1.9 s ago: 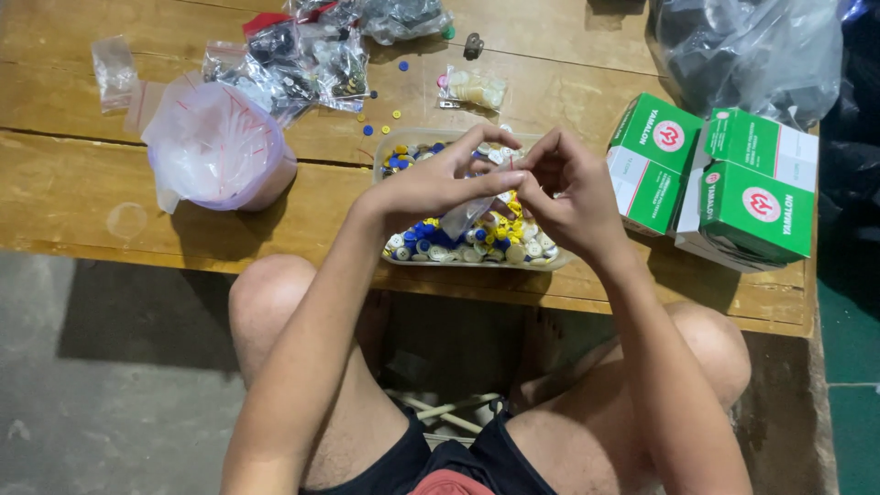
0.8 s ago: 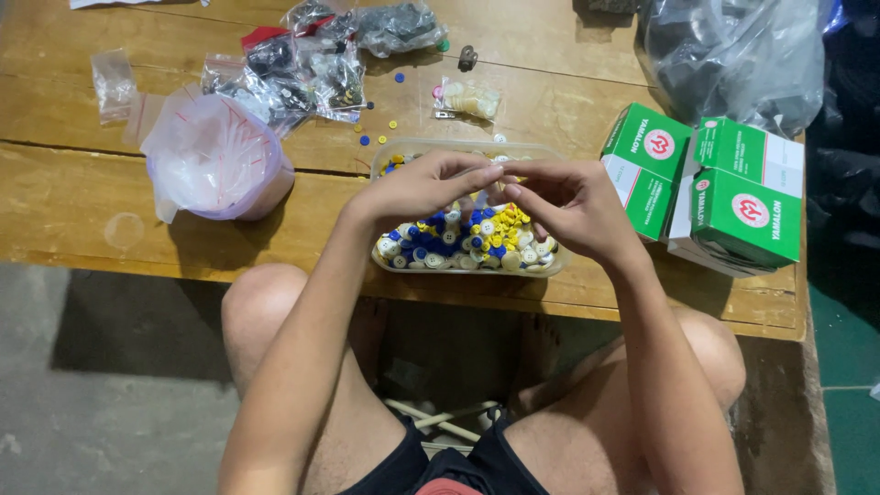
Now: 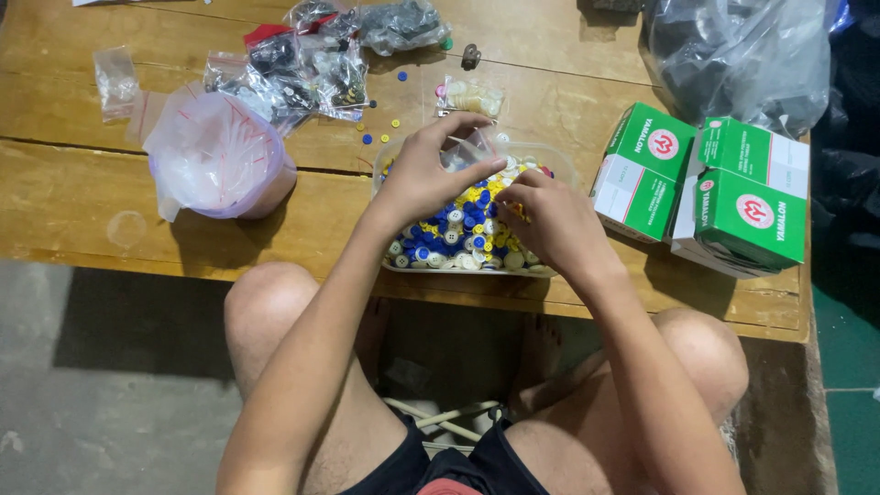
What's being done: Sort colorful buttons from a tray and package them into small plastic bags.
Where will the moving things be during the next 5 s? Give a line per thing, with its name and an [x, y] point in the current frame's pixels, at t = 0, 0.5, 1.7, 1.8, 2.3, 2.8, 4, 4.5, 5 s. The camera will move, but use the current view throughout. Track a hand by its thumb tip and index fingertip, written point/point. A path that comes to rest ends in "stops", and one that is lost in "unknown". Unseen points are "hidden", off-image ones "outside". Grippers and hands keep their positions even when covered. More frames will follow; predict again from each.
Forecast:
small clear zip bag: [466, 148] [462, 138] [448, 123] [449, 125] [457, 125] [477, 132] [487, 174] [491, 175] [498, 164]
left hand: [503, 169]/[492, 121] [497, 154]/[481, 107] [484, 122]/[464, 91] [486, 127]/[466, 95] [491, 125]/[477, 94] [501, 127]/[494, 109] [512, 188]/[505, 150] [521, 202]/[521, 155] [524, 191]/[520, 146]
right hand: [508, 216]/[503, 206] [500, 218]/[495, 199] [507, 207]/[507, 202] [504, 206]/[505, 202] [486, 186]/[480, 180] [512, 235]/[491, 206] [528, 184]/[525, 162] [529, 177]/[520, 153] [541, 167]/[513, 141]

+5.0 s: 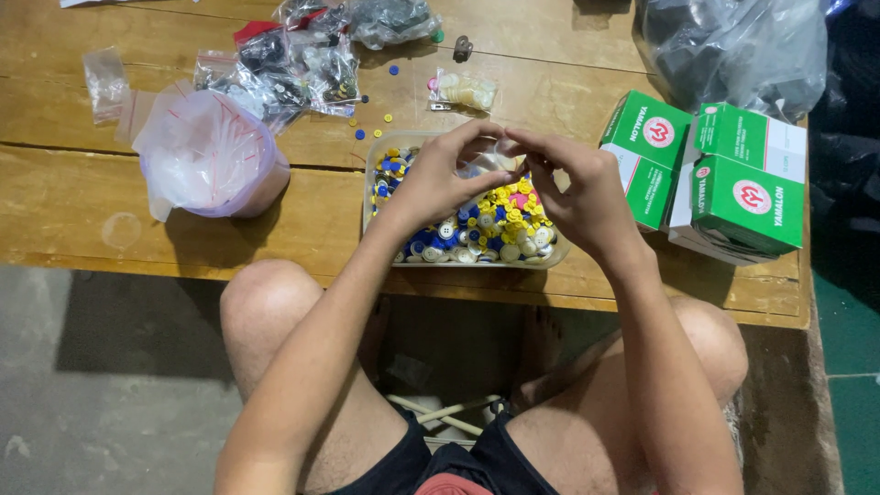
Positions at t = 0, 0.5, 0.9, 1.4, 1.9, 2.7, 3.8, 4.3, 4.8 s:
small clear zip bag: [488, 155] [459, 125] [460, 129] [470, 133] [464, 151] [487, 155] [484, 148] [489, 157] [480, 165]
left hand: [515, 181]/[510, 136] [471, 106]/[479, 101] [487, 113]/[485, 105] [473, 111]/[488, 122] [487, 172]/[480, 130] [512, 162]/[507, 139] [520, 154]/[514, 127] [501, 138]/[510, 138] [479, 126]/[508, 142]
right hand: [531, 156]/[502, 130] [504, 202]/[492, 183] [487, 203]/[496, 181] [483, 197]/[480, 172] [483, 191]/[478, 187] [533, 138]/[533, 121] [520, 143]/[509, 130] [545, 147]/[517, 128] [525, 142]/[525, 117]

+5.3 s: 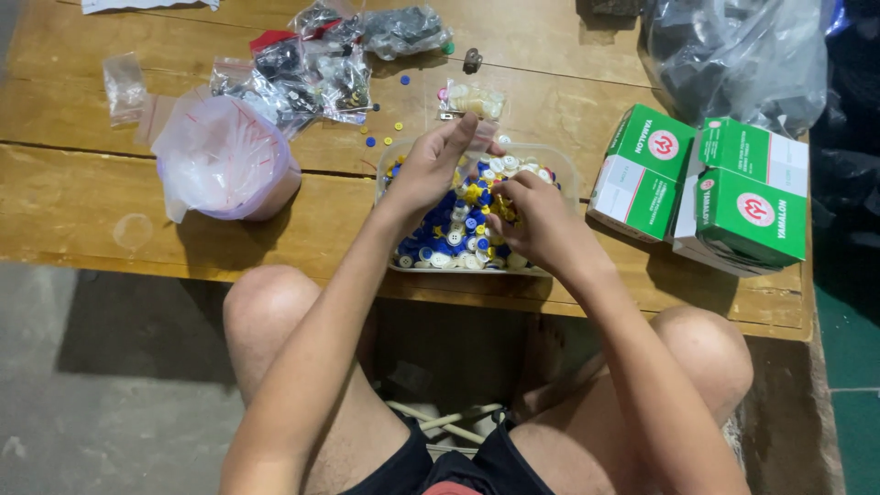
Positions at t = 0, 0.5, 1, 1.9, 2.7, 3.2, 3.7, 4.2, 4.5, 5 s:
small clear zip bag: [474, 146] [482, 152] [483, 156] [498, 176] [488, 163] [482, 157] [491, 172] [483, 176] [479, 171] [478, 170]
left hand: [473, 112]/[499, 132] [487, 121]/[502, 139] [500, 137]/[505, 141] [508, 148]/[528, 160] [484, 120]/[522, 150] [474, 115]/[508, 141] [520, 173]/[510, 157] [512, 194]/[517, 159] [502, 186]/[508, 153] [510, 186]/[504, 151]
right hand: [493, 219]/[493, 194] [494, 215]/[490, 198] [506, 201]/[503, 182] [518, 163]/[523, 147] [543, 152]/[537, 143] [529, 243]/[514, 215] [524, 227]/[513, 214] [517, 198]/[511, 182] [518, 193]/[512, 176] [511, 195]/[506, 176]

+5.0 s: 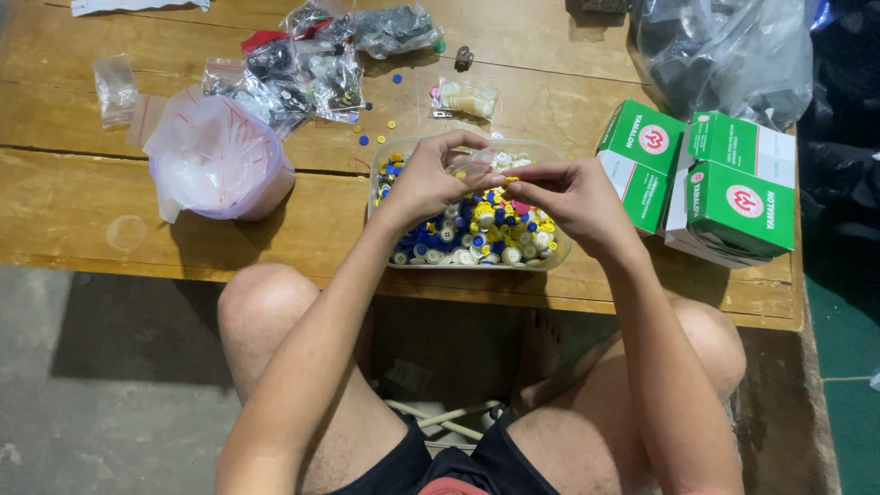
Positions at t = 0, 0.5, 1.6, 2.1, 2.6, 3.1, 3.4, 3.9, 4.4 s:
small clear zip bag: [470, 166] [491, 163] [483, 170] [463, 155] [463, 160] [465, 157] [473, 152] [466, 165] [462, 157]
pinch of yellow buttons: [510, 180] [526, 149] hidden hidden hidden hidden hidden hidden hidden
left hand: [502, 181]/[496, 147] [496, 150]/[504, 157] [516, 177]/[514, 169] [453, 105]/[483, 133] [461, 110]/[487, 136] [463, 113]/[489, 136] [483, 130]/[487, 144] [489, 184]/[489, 159] [494, 183]/[496, 154]
right hand: [503, 190]/[498, 172] [523, 161]/[526, 142] [511, 173]/[505, 154] [523, 196]/[516, 178] [516, 189]/[505, 177] [505, 199]/[506, 179] [501, 198]/[502, 182] [503, 188]/[491, 183] [498, 167]/[500, 153]

